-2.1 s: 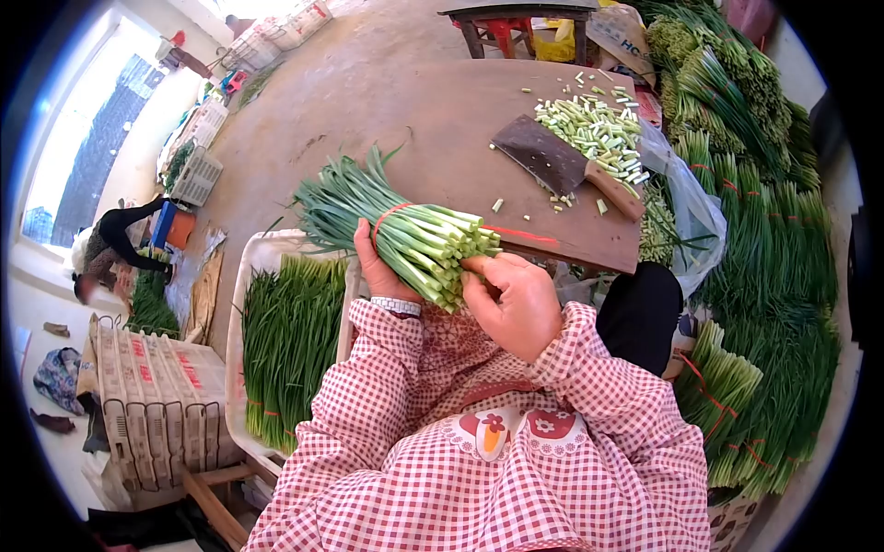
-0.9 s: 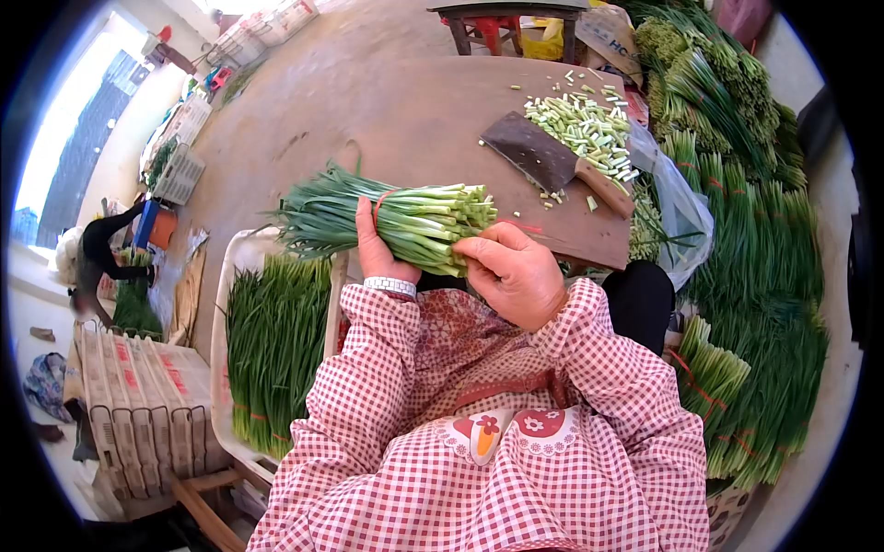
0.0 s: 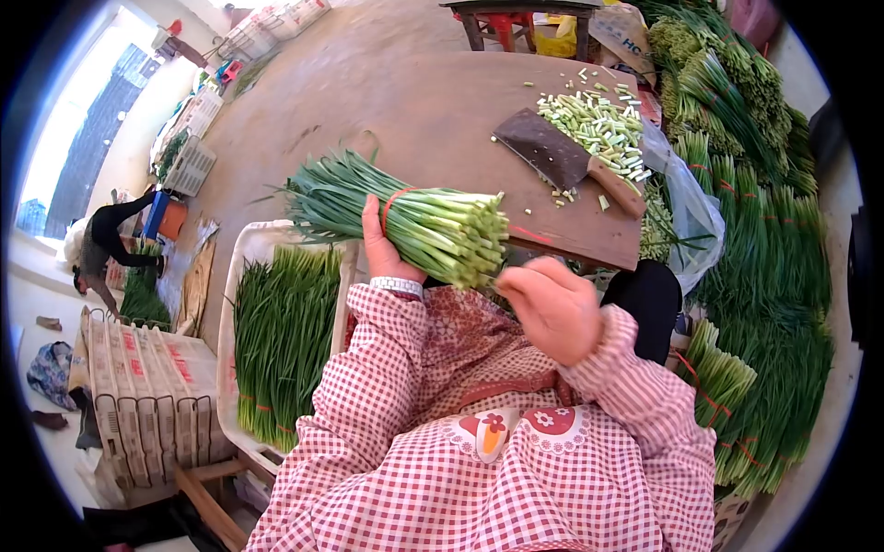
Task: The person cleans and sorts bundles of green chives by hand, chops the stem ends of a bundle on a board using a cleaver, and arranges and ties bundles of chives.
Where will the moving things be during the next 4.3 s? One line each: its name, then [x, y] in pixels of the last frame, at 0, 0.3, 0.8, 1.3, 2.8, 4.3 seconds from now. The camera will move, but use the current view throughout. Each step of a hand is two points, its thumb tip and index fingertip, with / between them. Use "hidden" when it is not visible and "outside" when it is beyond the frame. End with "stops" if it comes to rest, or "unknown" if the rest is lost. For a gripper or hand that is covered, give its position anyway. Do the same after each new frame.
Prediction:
chive bundle tied with red band: [401, 221] [394, 218] [395, 218] [375, 241] [476, 282] [452, 282]
left hand: [367, 197]/[409, 189] [354, 201]/[394, 191] [360, 208]/[402, 193] [328, 236]/[378, 211] [444, 366]/[449, 305] [434, 311]/[434, 292]
right hand: [508, 294]/[506, 282] [648, 326]/[640, 314] [478, 251]/[480, 239] [558, 344]/[572, 333] [488, 326]/[478, 300] [465, 330]/[462, 319]

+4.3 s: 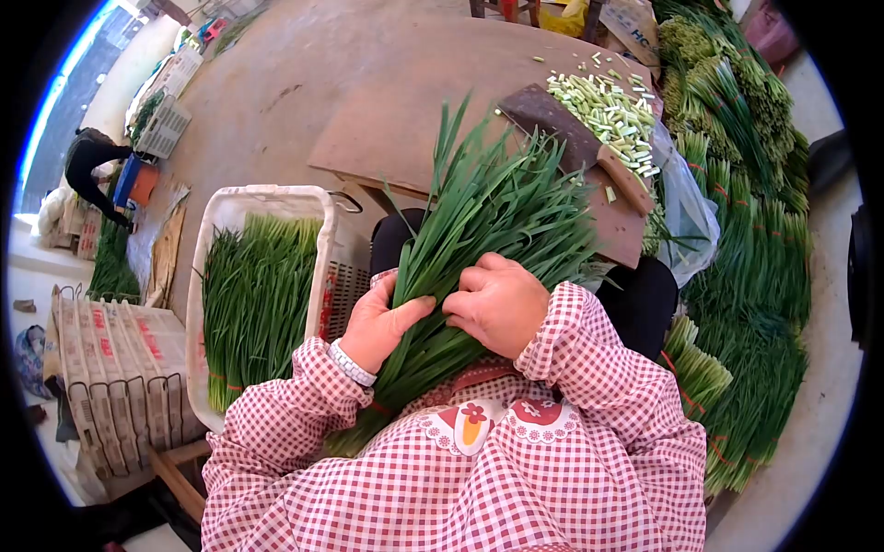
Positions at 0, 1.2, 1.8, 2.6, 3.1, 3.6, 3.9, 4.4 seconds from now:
chive bundle tied with red band: [449, 269] [451, 286] [441, 284] [443, 289] [442, 285] [443, 281] [444, 282] [422, 277]
left hand: [428, 301]/[427, 278] [417, 295]/[416, 279] [415, 298]/[412, 275] [419, 300]/[415, 275] [418, 300]/[412, 276] [420, 301]/[416, 276] [417, 299]/[414, 277] [376, 298]/[380, 279]
right hand: [461, 325]/[460, 312] [562, 236]/[553, 247] [424, 353]/[423, 344] [437, 353]/[437, 342] [429, 363]/[430, 351] [432, 356]/[433, 340] [419, 364]/[423, 354] [491, 339]/[490, 327]

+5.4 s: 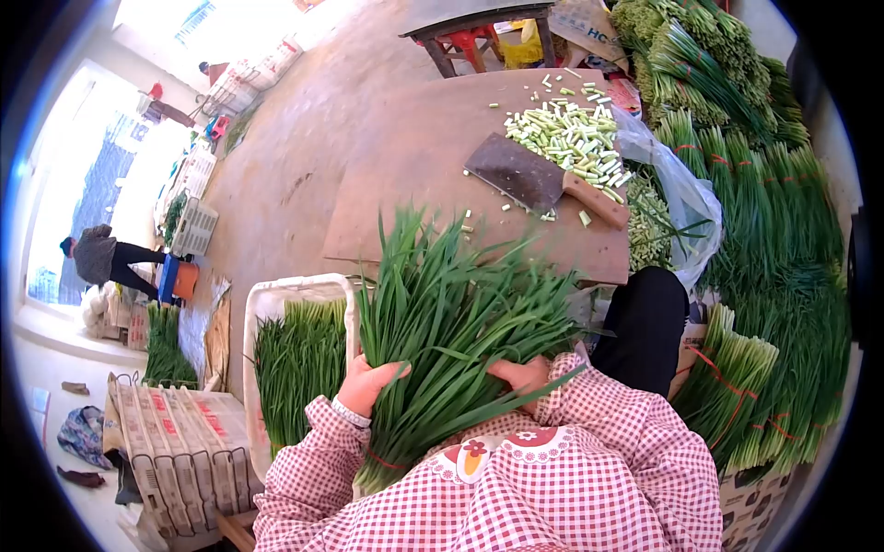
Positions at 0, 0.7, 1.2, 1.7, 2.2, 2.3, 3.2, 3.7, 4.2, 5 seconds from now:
chive bundle tied with red band: [439, 359] [481, 350] [488, 347] [486, 345] [476, 349] [467, 348] [474, 348] [456, 349] [418, 344] [462, 347]
left hand: [402, 367]/[406, 348] [456, 393]/[453, 346] [456, 393]/[456, 356] [462, 392]/[458, 358] [451, 389]/[448, 357] [442, 389]/[439, 359] [446, 391]/[444, 358] [427, 391]/[422, 363] [418, 403]/[367, 339] [438, 366]/[433, 340]
right hand: [485, 355]/[493, 342] [638, 244]/[629, 254] [569, 287]/[566, 270] [581, 245]/[580, 238] [554, 248]/[554, 250] [577, 245]/[575, 245] [557, 277]/[553, 262] [548, 242]/[546, 243] [519, 388]/[512, 361] [569, 311]/[560, 308]

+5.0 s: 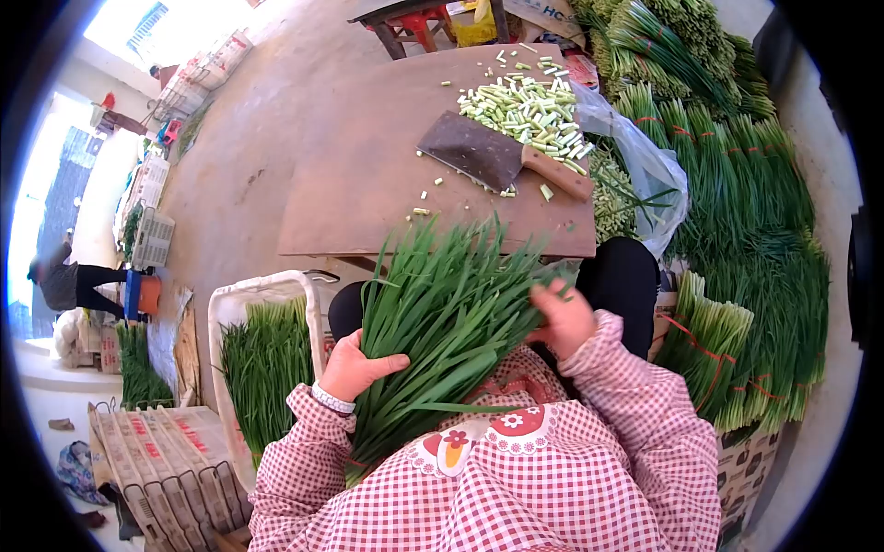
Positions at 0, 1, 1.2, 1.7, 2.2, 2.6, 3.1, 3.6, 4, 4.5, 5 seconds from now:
chive bundle tied with red band: [428, 335] [432, 342] [423, 336] [413, 337] [425, 337] [431, 340] [437, 350] [430, 337] [430, 345] [420, 347] [390, 339]
left hand: [406, 358]/[398, 331] [404, 353]/[399, 334] [394, 354]/[389, 334] [384, 349]/[381, 330] [401, 356]/[404, 335] [406, 354]/[406, 333] [419, 356]/[416, 337] [405, 345]/[404, 325] [411, 412]/[369, 343] [398, 394]/[359, 324] [345, 334]/[346, 313]
right hand: [538, 289]/[527, 286] [500, 306]/[495, 295] [534, 249]/[532, 242] [492, 195]/[493, 194] [450, 255]/[445, 232] [487, 190]/[484, 194] [426, 248]/[430, 242] [507, 357]/[501, 336] [556, 304]/[553, 296] [456, 393]/[428, 353] [475, 317]/[464, 310]

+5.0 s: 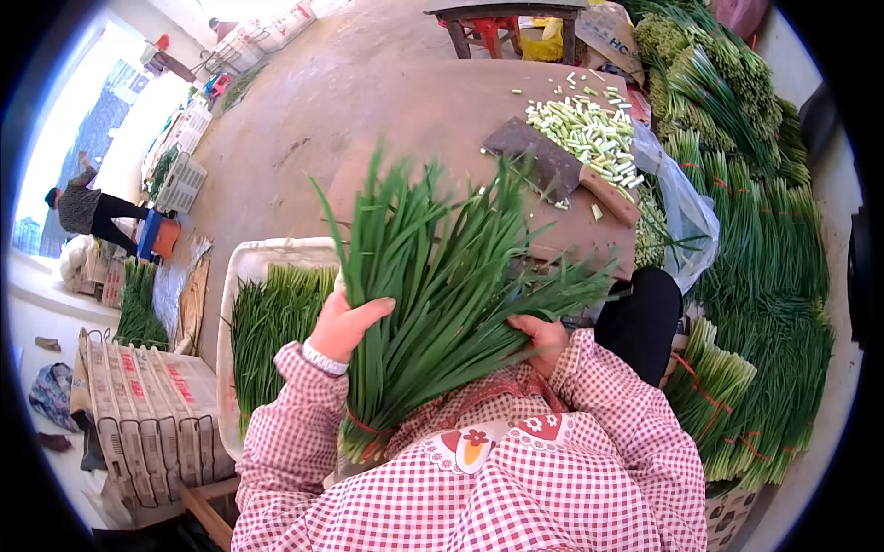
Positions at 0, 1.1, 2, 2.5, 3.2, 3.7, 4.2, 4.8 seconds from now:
chive bundle tied with red band: [428, 320] [374, 400] [411, 214] [269, 59] [402, 370] [384, 364] [400, 350] [395, 356]
left hand: [387, 305]/[391, 286] [411, 438]/[415, 414] [304, 377]/[213, 318] [310, 350]/[131, 170] [421, 399]/[393, 335] [440, 394]/[445, 337] [427, 381]/[389, 307] [389, 393]/[396, 307]
right hand: [512, 315]/[501, 307] [344, 365]/[332, 329] [429, 323]/[408, 152] [216, 304]/[251, 62] [509, 277]/[517, 238] [476, 291]/[475, 257] [529, 249]/[525, 255] [504, 255]/[494, 247]

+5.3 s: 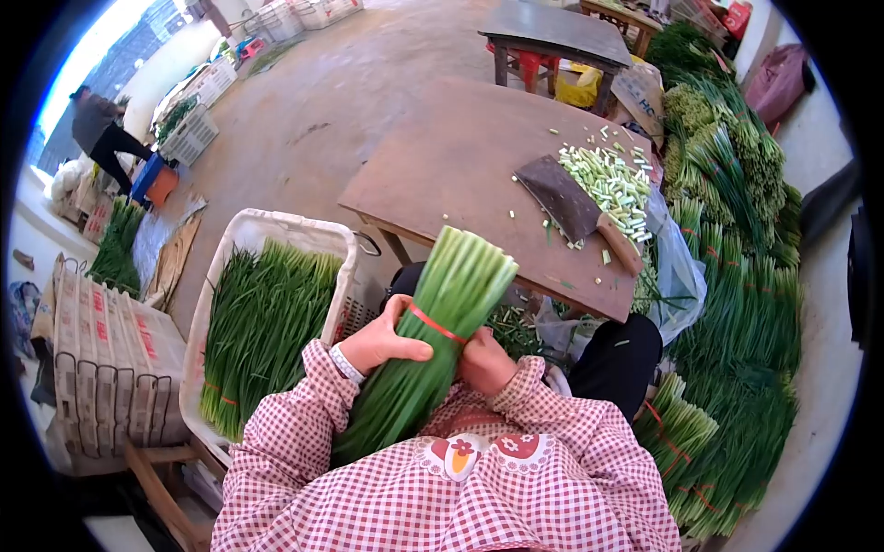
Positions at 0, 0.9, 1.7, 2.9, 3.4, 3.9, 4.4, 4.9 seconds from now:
chive bundle tied with red band: [421, 345] [236, 390] [317, 307] [298, 279] stops
chive bundle with uneven stems and red band: [666, 431] [666, 431] [666, 431] [666, 431] [725, 432] [718, 467] [719, 439] [749, 453]
left hand: [429, 352]/[420, 300] [239, 419]/[238, 368] [335, 319]/[312, 302] unknown
right hand: [472, 340]/[437, 314] [466, 343]/[453, 314] [667, 361]/[672, 354] unknown

